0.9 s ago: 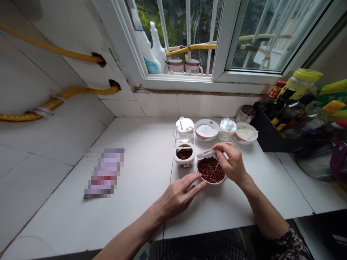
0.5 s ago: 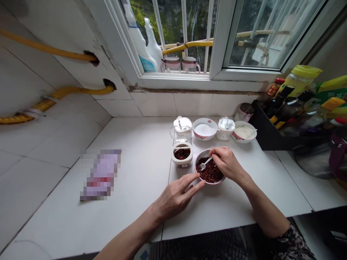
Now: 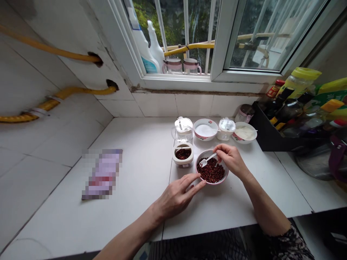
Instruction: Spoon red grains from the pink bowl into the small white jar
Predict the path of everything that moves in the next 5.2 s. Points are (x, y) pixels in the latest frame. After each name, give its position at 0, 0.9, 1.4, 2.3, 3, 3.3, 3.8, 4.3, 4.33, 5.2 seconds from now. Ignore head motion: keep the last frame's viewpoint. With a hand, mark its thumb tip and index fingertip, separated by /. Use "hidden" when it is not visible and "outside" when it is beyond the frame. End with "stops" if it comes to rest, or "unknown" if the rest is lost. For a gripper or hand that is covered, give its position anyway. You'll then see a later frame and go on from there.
small white plastic spoon: (209, 159) (203, 150) (206, 161) (207, 150) (210, 154) (212, 158) (214, 158) (217, 161) (217, 162) (211, 165)
right hand: (217, 151)/(213, 154) (217, 148)/(209, 149) (214, 153)/(209, 158) (217, 144)/(214, 145) (221, 148)/(215, 150) (221, 153)/(219, 162) (220, 151)/(219, 162) (224, 154)/(221, 157) (223, 154)/(221, 158) (217, 158)/(215, 160)

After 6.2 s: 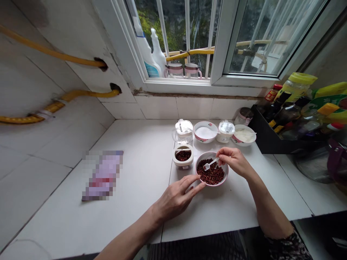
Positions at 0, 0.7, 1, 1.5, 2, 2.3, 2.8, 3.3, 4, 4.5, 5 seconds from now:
small white plastic spoon: (211, 163) (193, 155) (204, 155) (206, 166) (209, 161) (205, 152) (210, 157) (206, 164) (208, 162) (209, 160) (200, 150)
right hand: (219, 156)/(217, 159) (205, 153)/(200, 154) (218, 152)/(214, 155) (214, 158)/(210, 163) (219, 153)/(216, 155) (215, 147)/(213, 147) (221, 150)/(215, 153) (213, 156)/(209, 160) (217, 154)/(213, 156) (218, 153)/(214, 155) (213, 147)/(209, 147)

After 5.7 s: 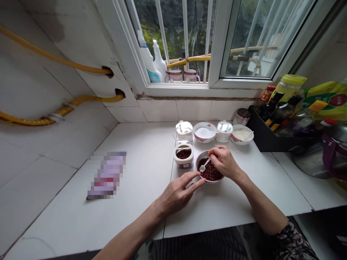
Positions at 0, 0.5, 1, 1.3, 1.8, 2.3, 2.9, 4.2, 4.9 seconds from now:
small white plastic spoon: (206, 163) (208, 161) (200, 148) (193, 152) (206, 162) (208, 158) (191, 155) (209, 161) (192, 154)
right hand: (212, 155)/(209, 158) (215, 152)/(212, 154) (211, 144)/(208, 144) (205, 154)/(198, 155) (212, 154)/(208, 158) (215, 149)/(213, 151) (202, 156)/(194, 158) (216, 153)/(213, 155) (205, 156)/(198, 159)

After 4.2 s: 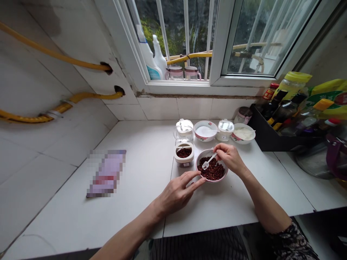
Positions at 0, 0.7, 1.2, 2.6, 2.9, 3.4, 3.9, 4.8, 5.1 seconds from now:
small white plastic spoon: (210, 160) (193, 153) (207, 162) (208, 155) (198, 147) (211, 159) (209, 161) (191, 153) (211, 155)
right hand: (217, 152)/(214, 154) (206, 155)/(198, 158) (213, 154)/(209, 159) (215, 147)/(213, 148) (209, 146)/(205, 146) (219, 150)/(215, 155) (217, 153)/(213, 155) (203, 157)/(195, 159) (220, 147)/(216, 150)

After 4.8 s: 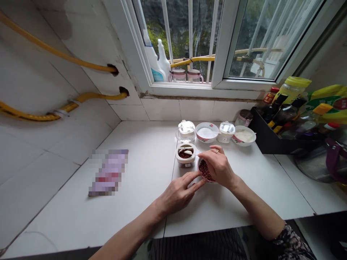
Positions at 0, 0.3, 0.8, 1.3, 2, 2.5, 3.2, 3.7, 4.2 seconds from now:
small white plastic spoon: (194, 154) (213, 156) (208, 161) (210, 156) (211, 155) (210, 161) (205, 148) (210, 156) (209, 165)
right hand: (205, 158)/(197, 159) (222, 148)/(217, 151) (215, 155)/(211, 159) (218, 149)/(216, 150) (220, 148)/(215, 150) (217, 154)/(213, 157) (215, 146)/(212, 146) (220, 149)/(215, 151) (215, 156)/(211, 161)

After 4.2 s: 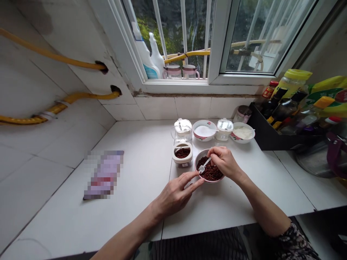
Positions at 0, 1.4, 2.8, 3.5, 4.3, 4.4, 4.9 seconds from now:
small white plastic spoon: (206, 164) (209, 165) (207, 166) (208, 160) (210, 157) (210, 157) (208, 153)
right hand: (212, 155)/(208, 160) (215, 156)/(212, 162) (213, 156)/(210, 160) (215, 152)/(212, 156) (216, 149)/(214, 150) (217, 149)/(215, 151) (216, 146)/(214, 147)

